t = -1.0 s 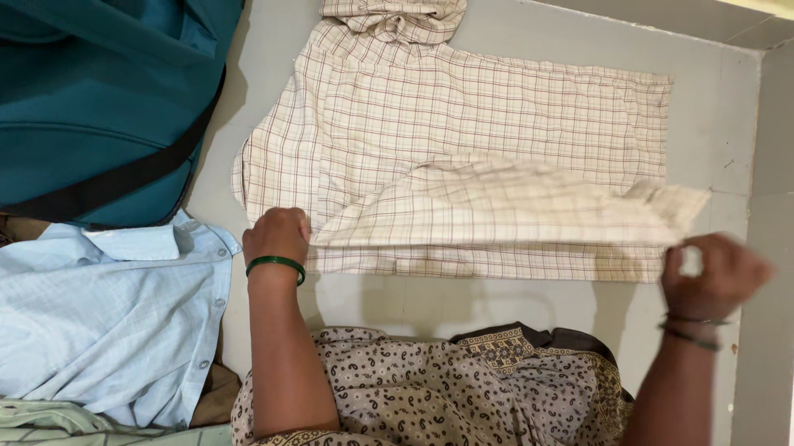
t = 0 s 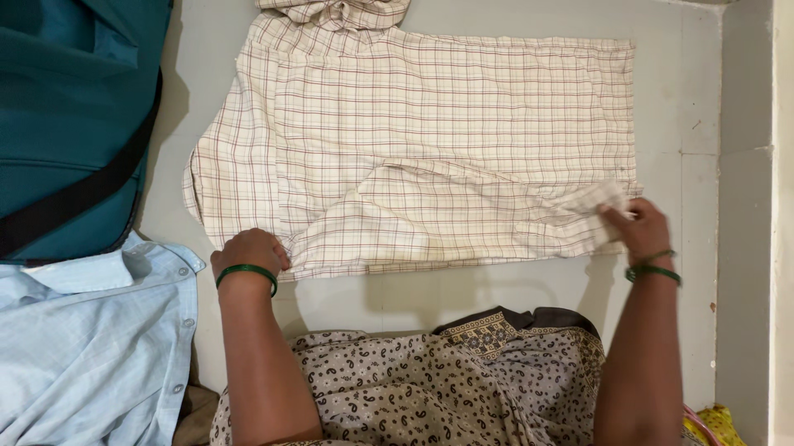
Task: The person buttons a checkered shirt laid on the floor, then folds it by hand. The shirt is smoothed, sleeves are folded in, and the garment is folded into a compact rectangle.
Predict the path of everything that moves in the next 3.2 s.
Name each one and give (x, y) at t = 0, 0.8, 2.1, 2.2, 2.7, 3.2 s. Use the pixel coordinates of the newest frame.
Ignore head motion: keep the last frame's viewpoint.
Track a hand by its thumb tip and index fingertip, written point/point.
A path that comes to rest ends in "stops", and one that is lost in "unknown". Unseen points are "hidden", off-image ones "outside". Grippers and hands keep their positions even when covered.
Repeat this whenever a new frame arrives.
left hand: (272, 259)/(283, 270) (271, 258)/(268, 257) (261, 261)/(270, 268) (263, 262)/(269, 263) (310, 261)/(285, 252) (288, 264)/(293, 264)
right hand: (602, 208)/(614, 213) (456, 195)/(460, 183) (410, 150)/(420, 164) (403, 152)/(413, 162) (395, 167)/(404, 176) (402, 155)/(412, 173)

